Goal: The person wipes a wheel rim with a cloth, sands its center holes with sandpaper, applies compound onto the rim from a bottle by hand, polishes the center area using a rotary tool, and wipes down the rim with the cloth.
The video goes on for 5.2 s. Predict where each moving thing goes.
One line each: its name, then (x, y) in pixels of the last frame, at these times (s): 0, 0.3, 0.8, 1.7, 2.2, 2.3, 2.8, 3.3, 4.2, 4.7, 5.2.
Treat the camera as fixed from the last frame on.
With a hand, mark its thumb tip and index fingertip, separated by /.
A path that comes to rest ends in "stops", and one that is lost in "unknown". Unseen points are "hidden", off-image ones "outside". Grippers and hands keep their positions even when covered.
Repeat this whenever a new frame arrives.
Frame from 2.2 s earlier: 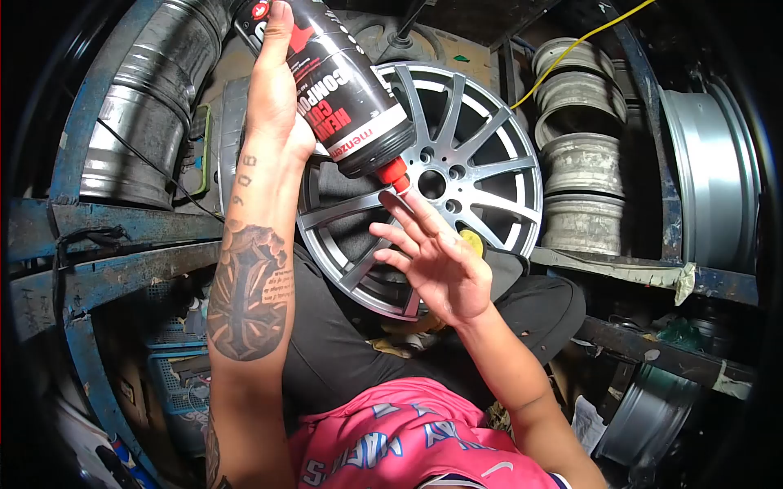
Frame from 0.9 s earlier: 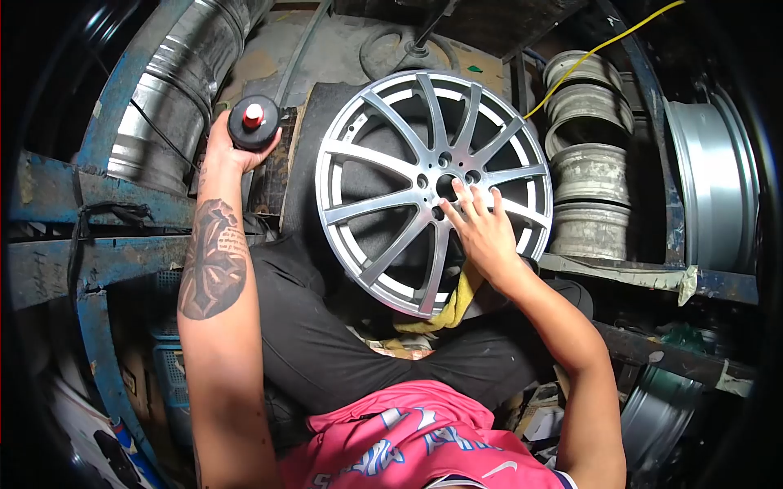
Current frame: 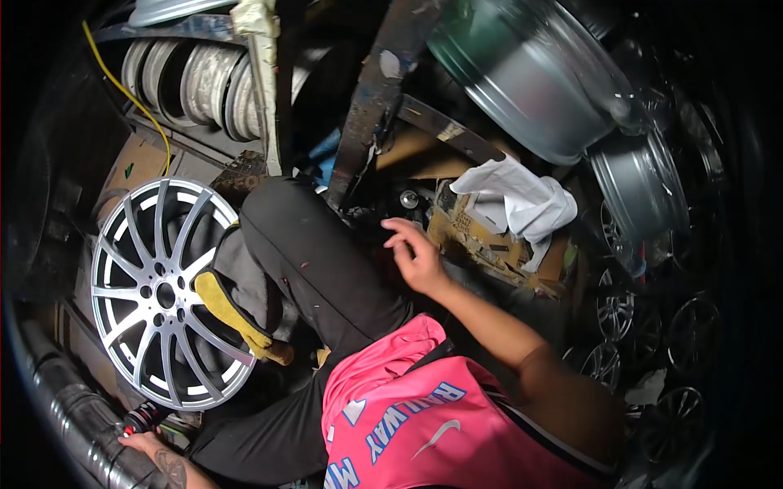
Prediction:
red air blow gun: hidden (382, 264) (382, 264) (428, 265) (354, 228) (385, 232) (380, 225) (399, 262) hidden hidden hidden
yellow air hose: hidden (450, 286) (450, 286) (456, 261) (429, 326) (430, 327) (441, 322) (431, 322) (432, 318) (366, 365) (296, 392)
red pneumatic rotary polisher: hidden hidden hidden hidden hidden hidden hidden hidden hidden (431, 282) (163, 298)
left hand: (118, 432)/(127, 420) (118, 434)/(128, 429) (118, 432)/(129, 436) (417, 318)/(406, 295) (370, 304)/(377, 297) (381, 311)/(385, 301) (389, 298)/(389, 290) (406, 311)/(399, 296) (400, 302)/(395, 271) (290, 306)/(304, 296) (203, 357)/(221, 314)
right hand: (399, 245)/(387, 226) (419, 266)/(415, 256) (382, 274)/(391, 274) (416, 282)/(412, 254) (348, 267)/(332, 222) (371, 272)/(356, 222) (367, 266)/(348, 210) (407, 280)/(401, 243) (522, 211)/(532, 208) (431, 300)/(454, 253) (123, 343)/(148, 105)

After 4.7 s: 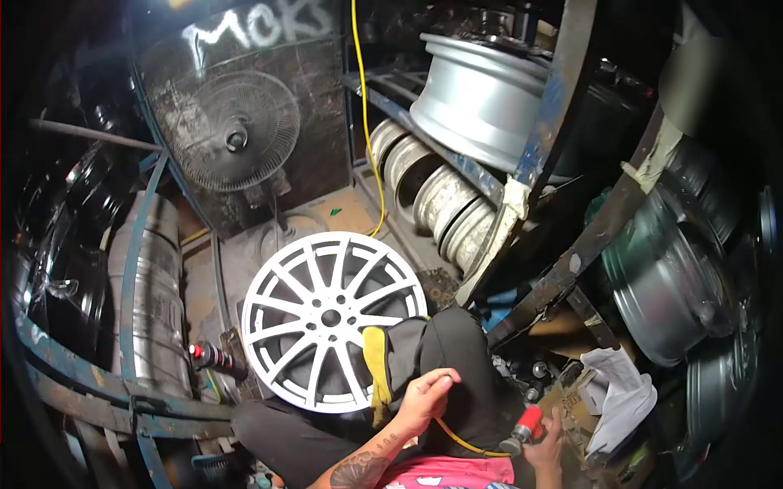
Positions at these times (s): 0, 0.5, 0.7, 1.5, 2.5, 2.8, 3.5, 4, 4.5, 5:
yellow air hose: (462, 443) (419, 424) (411, 426) (449, 391) (434, 431) (437, 436) (437, 407) (427, 359) (437, 355) (434, 352)
red pneumatic rotary polisher: (526, 427) (456, 317) (448, 314) (455, 335) (394, 313) (404, 311) (355, 322) (335, 317) (344, 321) (344, 318)
left hand: (447, 379)/(457, 379) (383, 365)/(406, 354) (367, 366)/(396, 358) (411, 399)/(415, 387) (407, 370)/(418, 363) (423, 368)/(415, 361) (422, 365)/(392, 354) (368, 332)/(382, 324) (384, 337)/(378, 340) (376, 331)/(373, 332)
right hand: (517, 442)/(555, 411) (443, 317)/(486, 237) (432, 312)/(475, 237) (468, 343)/(473, 246) (419, 316)/(432, 287) (429, 300)/(436, 291) (339, 327)/(348, 333) (327, 306)/(336, 330) stops

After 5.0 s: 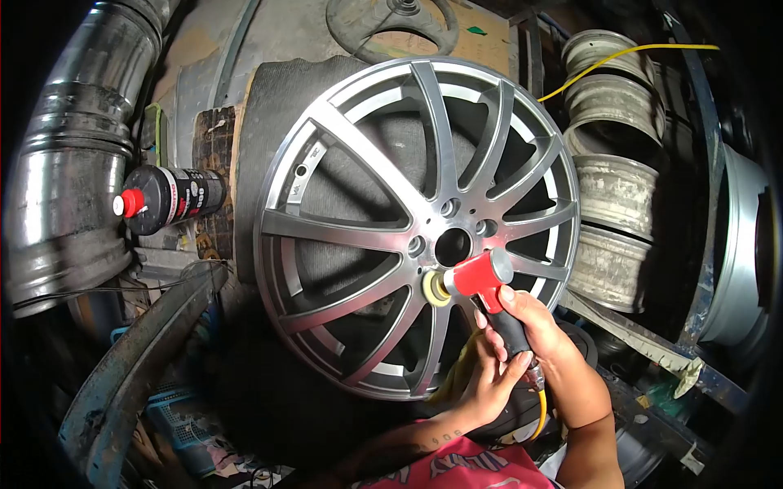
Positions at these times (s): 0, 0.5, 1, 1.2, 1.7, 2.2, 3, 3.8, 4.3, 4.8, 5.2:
yellow air hose: (542, 414) (536, 418) (538, 420) (539, 422) (532, 424) (531, 427) (530, 432) stops
left hand: (519, 357)/(495, 321) (520, 357)/(492, 320) (520, 360)/(490, 322) (522, 362)/(495, 325) (519, 359)/(490, 323) (514, 358)/(490, 328) (515, 361)/(503, 334) (515, 361)/(493, 330) (515, 363)/(499, 334) (515, 359)/(493, 325) (511, 363)/(498, 330)
right hand: (504, 284)/(481, 325) (503, 285)/(478, 325) (501, 285)/(477, 325) (503, 289)/(480, 328) (500, 284)/(475, 326) (501, 278)/(471, 316) (505, 284)/(477, 323) (504, 282)/(475, 307) (499, 291)/(475, 320) (500, 289)/(477, 325) (495, 295)/(469, 332)

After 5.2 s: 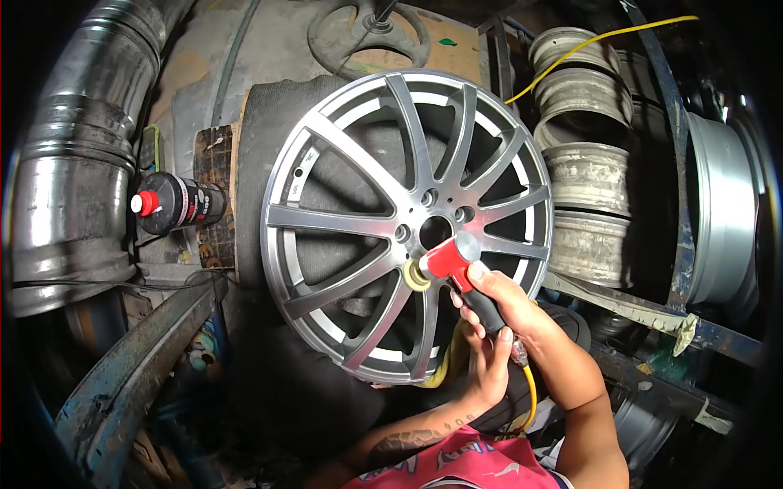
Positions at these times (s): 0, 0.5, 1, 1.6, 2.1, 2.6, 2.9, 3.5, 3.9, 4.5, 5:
red pneumatic rotary polisher: (456, 265) (456, 261) (470, 268) (456, 262) (466, 265) (458, 265) (453, 252) (467, 266) (470, 270) (513, 263) (463, 268)
left hand: (501, 332)/(485, 305) (498, 330)/(485, 310) (511, 333)/(505, 313) (497, 328)/(483, 303) (502, 327)/(487, 300) (502, 330)/(485, 304) (494, 323)/(481, 308) (502, 325)/(489, 302) (503, 319)/(518, 337) (534, 333)/(524, 310) (515, 330)/(511, 321)
right hand: (474, 264)/(457, 304) (474, 261)/(460, 300) (487, 269)/(472, 305) (477, 259)/(456, 298) (485, 266)/(467, 303) (478, 268)/(462, 299) (476, 257)/(456, 290) (486, 268)/(475, 305) (479, 272)/(464, 296) (507, 271)/(490, 290) (468, 277)/(455, 286)

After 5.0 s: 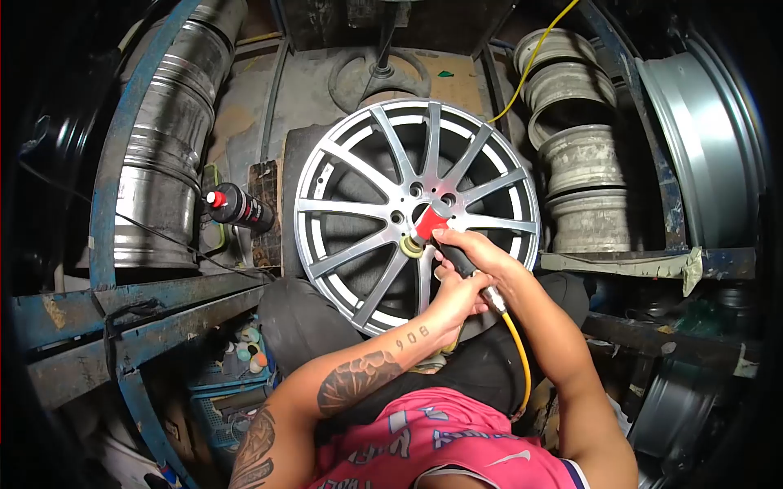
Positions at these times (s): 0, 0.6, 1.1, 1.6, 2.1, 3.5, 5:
yellow air hose: (524, 363) (544, 381) (560, 393) (578, 390) (510, 366) (499, 346) (501, 339)
red pneumatic rotary polisher: (433, 227) (447, 217) (466, 236) (476, 235) (451, 241) (431, 227) (429, 215)
left hand: (490, 279)/(487, 273) (490, 279)/(486, 269) (485, 291)/(502, 275) (476, 263)/(488, 244) (481, 248)/(478, 247) (470, 246)/(444, 243) (465, 232)/(442, 236)
right hand: (435, 231)/(433, 246) (445, 234)/(440, 249) (454, 258)/(468, 249) (466, 262)/(464, 241) (450, 261)/(460, 260) (430, 239)/(433, 256) (428, 227)/(429, 246)

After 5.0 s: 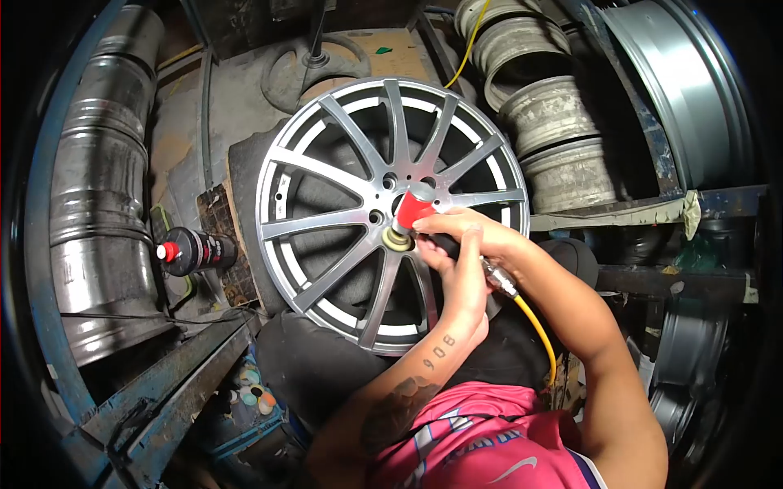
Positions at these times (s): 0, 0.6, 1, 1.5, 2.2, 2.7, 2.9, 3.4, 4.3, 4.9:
yellow air hose: (544, 339) (576, 359) (547, 404) (538, 417) (601, 411) hidden hidden hidden hidden hidden
red pneumatic rotary polisher: (417, 210) (454, 223) (595, 363) hidden hidden hidden hidden hidden hidden hidden
yellow and grey cloth: (465, 323) (465, 323) (465, 323) (480, 286) (517, 298) (423, 232) (425, 232) (443, 235) (510, 301) (441, 262)
left hand: (467, 223)/(434, 229) (503, 252)/(500, 247) (536, 375)/(540, 354) (476, 340)/(466, 327) (530, 350)/(529, 336) (467, 304)/(465, 292) (461, 304)/(463, 294) (481, 313)/(478, 299) (541, 338)/(531, 328) (493, 403)/(482, 374)
right hand: (420, 224)/(423, 244) (453, 239)/(461, 266) (572, 384)/(601, 353) (595, 378)/(594, 382) (553, 368)/(545, 369) (414, 253)/(409, 241) (412, 247)/(407, 232) (427, 241)/(418, 223) (465, 284)/(449, 259) (438, 264)/(420, 235)

